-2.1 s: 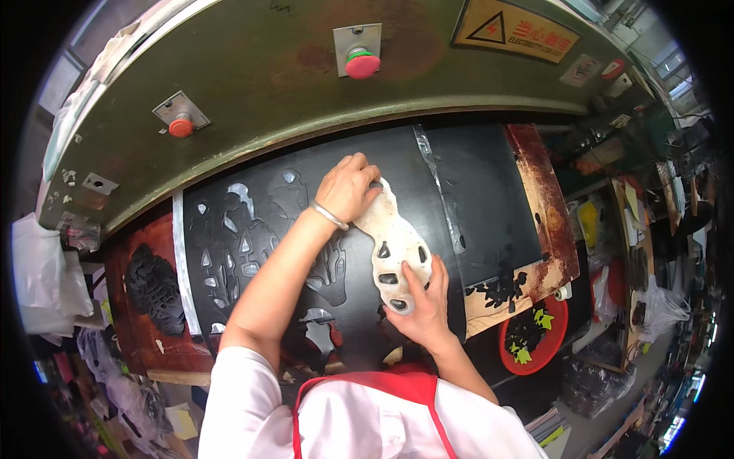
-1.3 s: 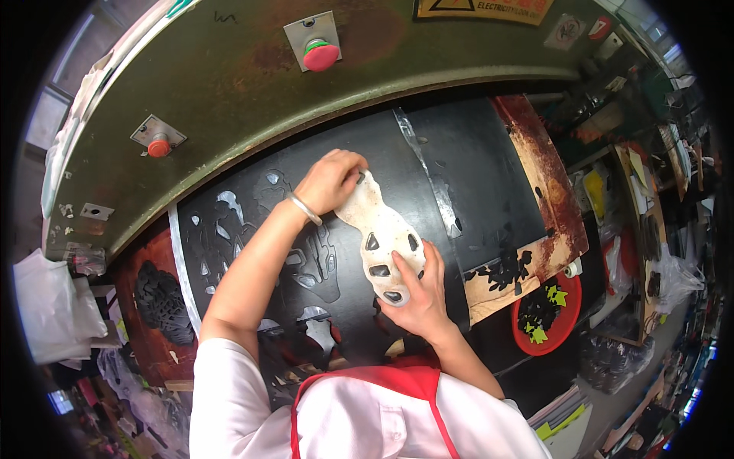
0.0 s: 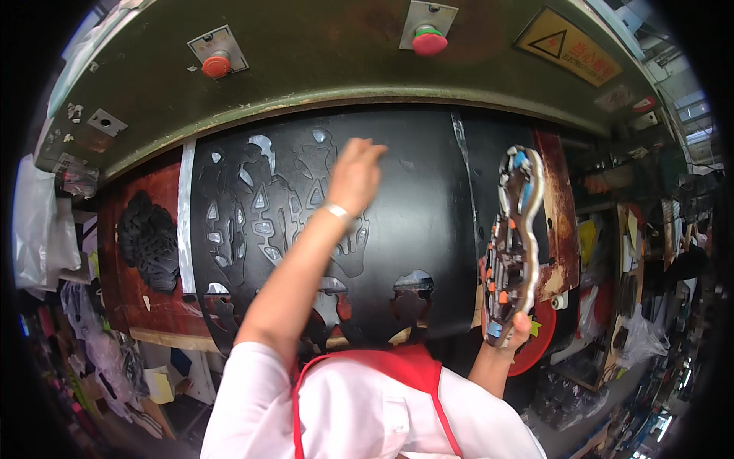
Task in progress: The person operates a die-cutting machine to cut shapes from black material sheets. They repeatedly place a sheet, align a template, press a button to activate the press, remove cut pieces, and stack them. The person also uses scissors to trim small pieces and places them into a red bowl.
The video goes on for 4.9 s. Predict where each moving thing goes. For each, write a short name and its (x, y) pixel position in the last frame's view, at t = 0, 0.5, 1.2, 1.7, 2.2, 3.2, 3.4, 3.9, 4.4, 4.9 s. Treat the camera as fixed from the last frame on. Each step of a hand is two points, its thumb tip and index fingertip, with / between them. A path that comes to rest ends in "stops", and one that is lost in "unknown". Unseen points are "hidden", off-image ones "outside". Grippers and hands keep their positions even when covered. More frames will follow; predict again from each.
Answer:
white sole-shaped cutting die: (513, 243) (380, 157) (377, 98) (377, 98) (377, 98) (389, 194) (468, 207) (531, 298) (529, 282) (445, 167)
large black material sheet: (333, 224) (333, 224) (315, 206) (310, 186) (313, 179) (333, 219) stops
red-brown sliding cutting board: (344, 235) (344, 235) (331, 222) (331, 207) (333, 189) (348, 231) stops
left hand: (372, 164)/(383, 149) (309, 278)/(329, 267) (215, 244)/(210, 232) (204, 191)/(201, 182) (190, 207)/(193, 218) (341, 256)/(331, 220) (340, 262)/(331, 227) (392, 212)/(389, 184) (415, 209)/(422, 198) (334, 201)/(337, 193)
right hand: (521, 314)/(516, 253) (381, 232)/(394, 189) (424, 131)/(462, 116) (415, 84)/(482, 68) (452, 155)/(458, 175) (383, 261)/(418, 196) (449, 259)/(489, 205) (547, 325)/(526, 294) (522, 315)/(517, 275) (435, 227)/(454, 178)

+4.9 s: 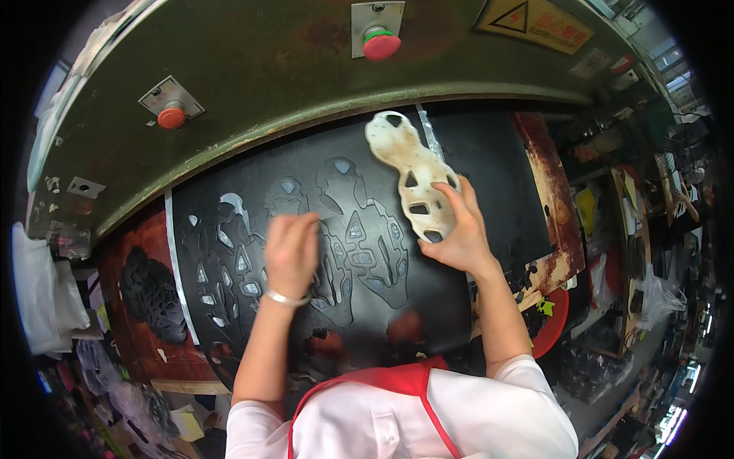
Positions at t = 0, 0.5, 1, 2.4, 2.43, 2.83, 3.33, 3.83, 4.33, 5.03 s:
white sole-shaped cutting die: (417, 178) (400, 157) hidden (403, 170) (406, 173) (492, 192) (546, 288) (534, 288) (510, 266) (510, 266)
large black material sheet: (321, 241) (314, 240) (303, 223) (321, 239) stops
red-brown sliding cutting board: (342, 247) (337, 248) (327, 232) (341, 239) stops
left hand: (316, 229)/(317, 220) (204, 306)/(199, 296) (193, 286)/(191, 284) (213, 266)/(196, 250) (231, 264)/(216, 244) (269, 289)/(258, 266) (257, 284)/(248, 261) (253, 281)/(243, 259) (251, 280)/(241, 259) unknown
right hand: (424, 236)/(434, 183) (411, 213)/(439, 171) (370, 73)/(436, 47) (402, 228)/(421, 173) (405, 233)/(425, 177) (491, 240)/(512, 198) (561, 321)/(536, 288) (521, 313)/(516, 289) (515, 263)/(521, 272) (505, 211)/(516, 220)

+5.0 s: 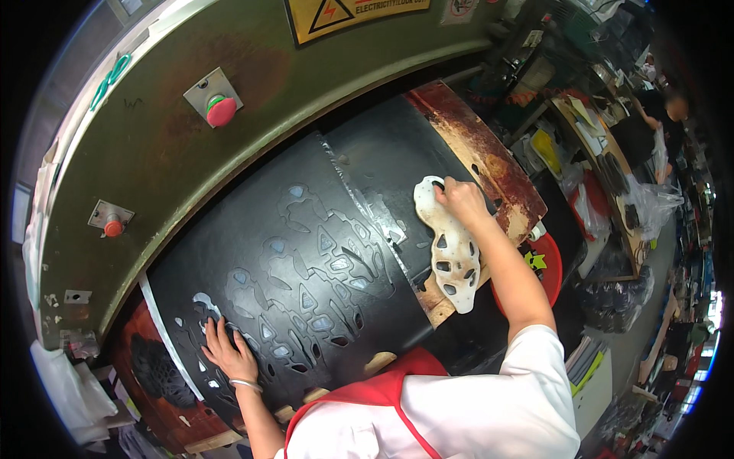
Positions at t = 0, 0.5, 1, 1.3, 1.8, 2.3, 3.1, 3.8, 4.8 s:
large black material sheet: (281, 275) (281, 275) (281, 277) (274, 284) (280, 293) (276, 298) (265, 306) (269, 312) (256, 323)
bunch of black cut sole pieces: hidden hidden (352, 240) (290, 210) (143, 198) (226, 264) (278, 332) (179, 347) (88, 342)
right hand: (435, 187)/(451, 191) (466, 186)/(470, 178) (404, 292)/(398, 245) (388, 291)/(397, 256) (409, 275)/(388, 291) (402, 291)/(386, 287) (352, 359)/(349, 358) (309, 377)/(313, 372) (282, 406)/(276, 395)

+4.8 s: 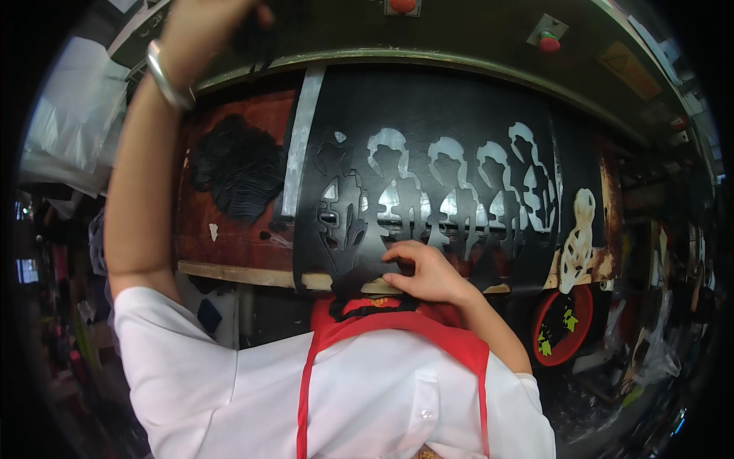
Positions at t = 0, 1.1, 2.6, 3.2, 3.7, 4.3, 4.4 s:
white sole-shaped cutting die: (577, 239) (577, 239) (577, 239) (577, 229) (582, 238) (592, 245) (592, 244)
large black material sheet: (430, 184) (438, 166) (431, 179) (436, 176) (437, 179) (442, 174) (448, 175)
bunch of black cut sole pieces: (262, 37) (144, 53) (241, 156) stops
right hand: (387, 275)/(386, 261) (366, 245)/(375, 247) (549, 236)/(559, 236) (556, 263)/(579, 252) (569, 267)/(591, 243) (609, 274)/(591, 240) (610, 267)/(598, 239)

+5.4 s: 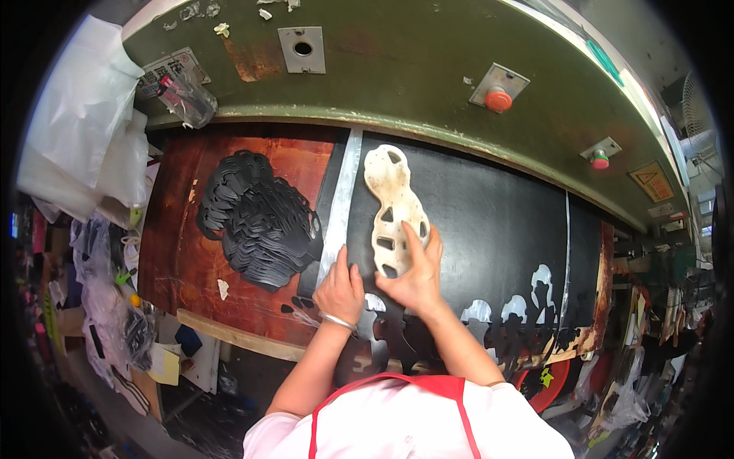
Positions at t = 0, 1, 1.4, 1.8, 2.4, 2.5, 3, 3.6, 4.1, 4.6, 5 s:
white sole-shaped cutting die: (396, 210) (399, 171) (400, 157) (400, 157) (430, 217) (430, 218) (444, 214) (446, 177) (446, 177) (446, 177) (460, 214)
large black material sheet: (459, 247) (446, 204) (449, 214) (452, 224) (452, 244) (452, 244) (452, 244) (439, 225) (454, 219) (454, 238) (450, 249)
red-brown sliding cutting board: (396, 252) (414, 214) (409, 213) (411, 231) (399, 251) (399, 251) (399, 251) (420, 225) (420, 220) (423, 241) (417, 256)
left hand: (355, 266)/(342, 244) (351, 191)/(341, 203) (345, 204)/(338, 216) (328, 233)/(325, 225) (385, 266)/(375, 250) (404, 269)/(392, 246) (392, 271)/(391, 242) (344, 211)/(333, 226) (334, 199)/(327, 215) (326, 263)/(318, 271) (326, 325)/(318, 324)
right hand: (385, 273)/(408, 222) (566, 179)/(604, 188) (561, 244)/(555, 253) (501, 208)/(524, 185) (446, 268)/(456, 213) (450, 272)/(457, 218) (429, 272)/(467, 223) (572, 151)/(610, 173) (559, 234)/(556, 243) (488, 226)/(520, 193) (459, 278)/(489, 220)

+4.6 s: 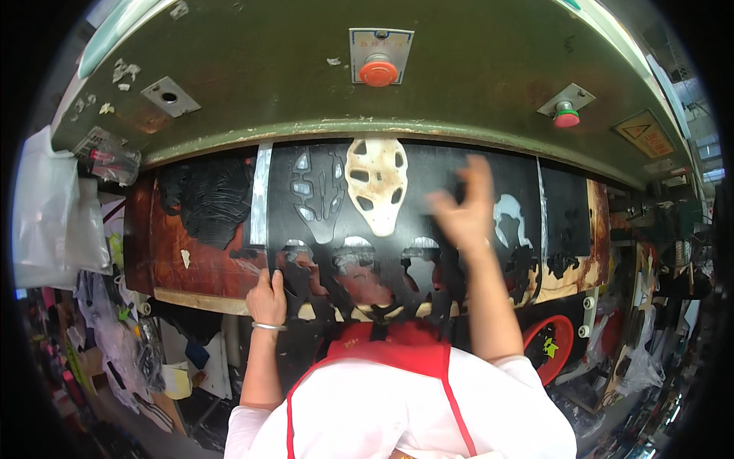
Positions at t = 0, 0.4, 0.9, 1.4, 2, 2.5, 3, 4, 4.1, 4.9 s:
white sole-shaped cutting die: (376, 180) (392, 209) (474, 233) (446, 227) (474, 236) (437, 186) (431, 144) (421, 189) (424, 195) (530, 250)
large black material sheet: (407, 224) (406, 236) (406, 241) (407, 240) (413, 242) (404, 226) (384, 199) (429, 220) (422, 224) (397, 249)
red-brown sliding cutting board: (378, 229) (375, 245) (375, 245) (375, 245) (375, 245) (378, 235) (373, 213) (450, 232) (443, 236) (401, 265)
small curved black cut piece: hidden hidden hidden (406, 171) (346, 169) hidden hidden hidden hidden hidden
left hand: (276, 273)/(273, 280) (290, 330)/(284, 329) (288, 335)/(285, 331) (276, 322)/(272, 317) (365, 173)/(367, 178) (251, 265)/(246, 259) (271, 209)/(268, 218) (264, 273)/(275, 280) (264, 284)/(274, 290) (271, 335)/(276, 337)
right hand: (436, 211)/(471, 168) (393, 284)/(428, 210) (460, 299)/(504, 247) (426, 293)/(455, 261) (456, 308)/(490, 272) (416, 236)/(460, 189) (508, 114)/(573, 126) (400, 233)/(437, 190) (400, 242)/(438, 200) (487, 290)/(529, 273)

